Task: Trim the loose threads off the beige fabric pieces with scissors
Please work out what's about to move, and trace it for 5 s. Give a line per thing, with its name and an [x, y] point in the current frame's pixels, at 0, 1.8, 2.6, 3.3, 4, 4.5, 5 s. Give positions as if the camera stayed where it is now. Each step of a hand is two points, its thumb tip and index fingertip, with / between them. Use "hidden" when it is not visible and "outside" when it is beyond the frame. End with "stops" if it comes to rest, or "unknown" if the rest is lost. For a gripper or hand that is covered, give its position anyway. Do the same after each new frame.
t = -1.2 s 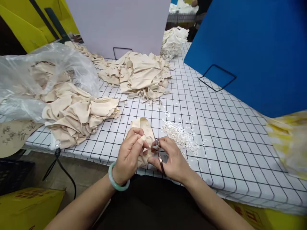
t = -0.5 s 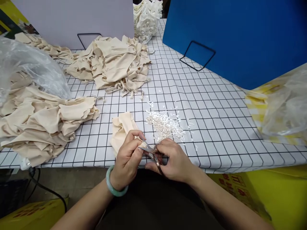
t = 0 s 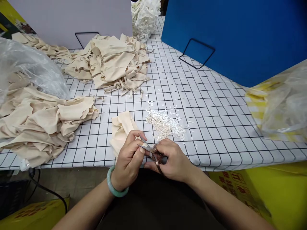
metal scissors: [153, 152] [111, 14] [126, 104] [124, 114] [121, 122] [129, 128] [133, 143]
beige fabric piece: [124, 130] [109, 54] [111, 60] stops
beige fabric piece: hidden hidden [73, 118] [113, 140] [99, 139] [99, 142] [98, 147]
left hand: [142, 146]/[151, 156] [94, 35]/[88, 22] [98, 115]/[103, 111] [102, 117]/[105, 118] [106, 140]/[119, 142] [114, 147]/[124, 151] [109, 139]/[120, 149]
right hand: [142, 164]/[161, 162] [103, 38]/[108, 42] [114, 114]/[125, 109] [116, 123]/[123, 118] [115, 130]/[113, 128] [120, 134]/[123, 132] [118, 160]/[125, 150]

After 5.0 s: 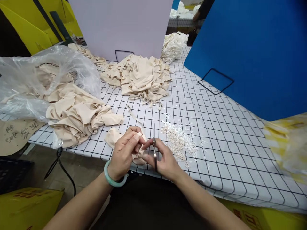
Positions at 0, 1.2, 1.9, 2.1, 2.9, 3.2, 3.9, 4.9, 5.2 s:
metal scissors: [154, 144] [165, 157] [204, 155] [194, 150] [158, 115] [144, 121] [155, 143] [162, 152] [167, 153]
beige fabric piece: [126, 141] [133, 140] [142, 138] [146, 149] [148, 146] [142, 152] [140, 155] [130, 145] [130, 144]
left hand: [140, 135]/[145, 146] [161, 149]/[164, 160] [174, 156]/[166, 165] [147, 133]/[147, 138] [136, 143]/[135, 152] [141, 133]/[145, 144] [139, 131]/[143, 142] [154, 146]/[158, 155] [161, 146]/[167, 155]
right hand: [141, 155]/[145, 150] [157, 167]/[174, 170] [189, 155]/[195, 159] [182, 151]/[189, 154] [146, 128]/[146, 123] [132, 138]/[134, 135] [141, 150]/[144, 149] [152, 162]/[169, 165] [157, 159]/[175, 166]

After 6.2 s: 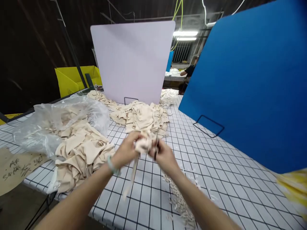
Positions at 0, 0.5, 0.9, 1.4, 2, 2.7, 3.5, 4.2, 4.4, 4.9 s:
metal scissors: [156, 144] [144, 146] [152, 174] [144, 165] [145, 173] [170, 212] [173, 212] [209, 199] [191, 200] [163, 184]
beige fabric piece: [143, 144] [147, 116] [147, 116] [147, 116] [147, 116] [147, 116] [147, 116] hidden hidden hidden
beige fabric piece: [116, 157] [111, 156] [133, 178] [134, 196] [136, 206] [143, 198] [145, 196] [150, 186] [147, 187] [143, 183]
left hand: [145, 143]/[147, 138] [120, 168]/[126, 163] [114, 171]/[121, 166] [132, 174]/[130, 181] [136, 174]/[140, 187] [159, 195]/[164, 209] [164, 199]/[170, 213] [146, 148]/[145, 153] [131, 175]/[133, 173] [144, 213]/[145, 211]
right hand: [148, 148]/[152, 147] [137, 152]/[143, 151] [144, 180]/[148, 178] [133, 171]/[137, 168] [132, 183]/[137, 183] [159, 226]/outside [162, 221]/outside [192, 198]/[203, 205] [176, 203]/[186, 205] [150, 190]/[153, 186]

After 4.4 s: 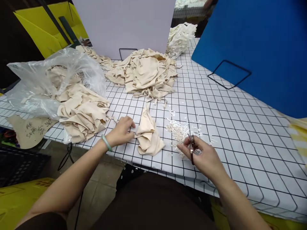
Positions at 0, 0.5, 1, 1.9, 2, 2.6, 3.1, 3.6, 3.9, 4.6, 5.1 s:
metal scissors: [191, 141] [166, 131] [166, 126] [164, 151] [164, 152] [168, 153] [213, 150] [151, 112] [154, 80] [180, 137] [184, 138]
beige fabric piece: [148, 135] [147, 129] [149, 129] [144, 131] [144, 131] [142, 132] [148, 134] [145, 111] [144, 70] stops
left hand: [133, 128]/[134, 126] [145, 151]/[147, 151] [149, 137]/[153, 145] [159, 142]/[161, 155] [160, 143]/[161, 155] [167, 144]/[169, 156] [167, 140]/[159, 146] [139, 105]/[143, 102] [160, 79]/[156, 70] [164, 142]/[163, 132] [108, 125]/[98, 111]
right hand: [176, 144]/[185, 146] [152, 136]/[154, 134] [147, 133]/[152, 131] [155, 162]/[173, 164] [155, 161]/[173, 164] [161, 159]/[178, 166] [196, 151]/[203, 152] [146, 108]/[147, 105] [152, 82]/[153, 83] [184, 142]/[184, 140] [92, 101]/[95, 101]

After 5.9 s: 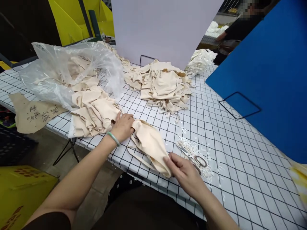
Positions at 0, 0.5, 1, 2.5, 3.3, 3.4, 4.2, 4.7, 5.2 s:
metal scissors: [194, 158] [194, 158] [194, 158] [190, 153] [204, 150] [182, 153] [159, 142] [172, 146] [177, 164]
beige fabric piece: [150, 145] [154, 141] [152, 146] [159, 151] [160, 146] [161, 146] [162, 153] [155, 145] [157, 148]
left hand: [131, 126]/[136, 122] [146, 141]/[144, 146] [152, 156]/[149, 164] [170, 148]/[166, 154] [187, 159]/[182, 164] [186, 157]/[182, 163] [171, 146]/[170, 156] [180, 145]/[186, 157] [180, 152]/[182, 162]
right hand: [162, 157]/[172, 171] [164, 151]/[168, 145] [159, 137]/[153, 135] [209, 162]/[205, 163] [204, 164]/[202, 155] [183, 167]/[185, 156] [157, 161]/[161, 149] [170, 155]/[175, 149] [179, 173]/[186, 171]

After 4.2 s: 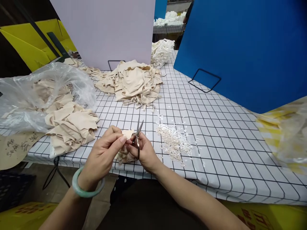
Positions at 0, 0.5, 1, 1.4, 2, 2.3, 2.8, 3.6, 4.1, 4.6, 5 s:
metal scissors: [137, 136] [151, 135] [160, 148] [162, 154] [162, 153] [167, 155] [192, 148] [169, 115] [149, 123] [125, 137] [130, 131]
beige fabric piece: [126, 144] [122, 139] [125, 141] [130, 142] [130, 142] [131, 142] [141, 150] [141, 135] [122, 135] [117, 135] [109, 141]
left hand: [127, 135]/[131, 144] [140, 133]/[148, 141] [144, 139]/[151, 147] [151, 145]/[156, 153] [153, 147]/[158, 154] [158, 147]/[163, 154] [136, 147]/[139, 149] [126, 145]/[130, 140] [112, 139]/[104, 147] [118, 161]/[114, 164] [119, 149]/[125, 151]
right hand: [123, 152]/[132, 141] [138, 144]/[147, 138] [152, 157]/[160, 153] [156, 166]/[169, 165] [155, 163]/[169, 165] [160, 161]/[174, 167] [176, 155]/[183, 151] [146, 126]/[155, 122] [140, 126]/[146, 123] [124, 146]/[125, 140] [120, 137]/[126, 132]

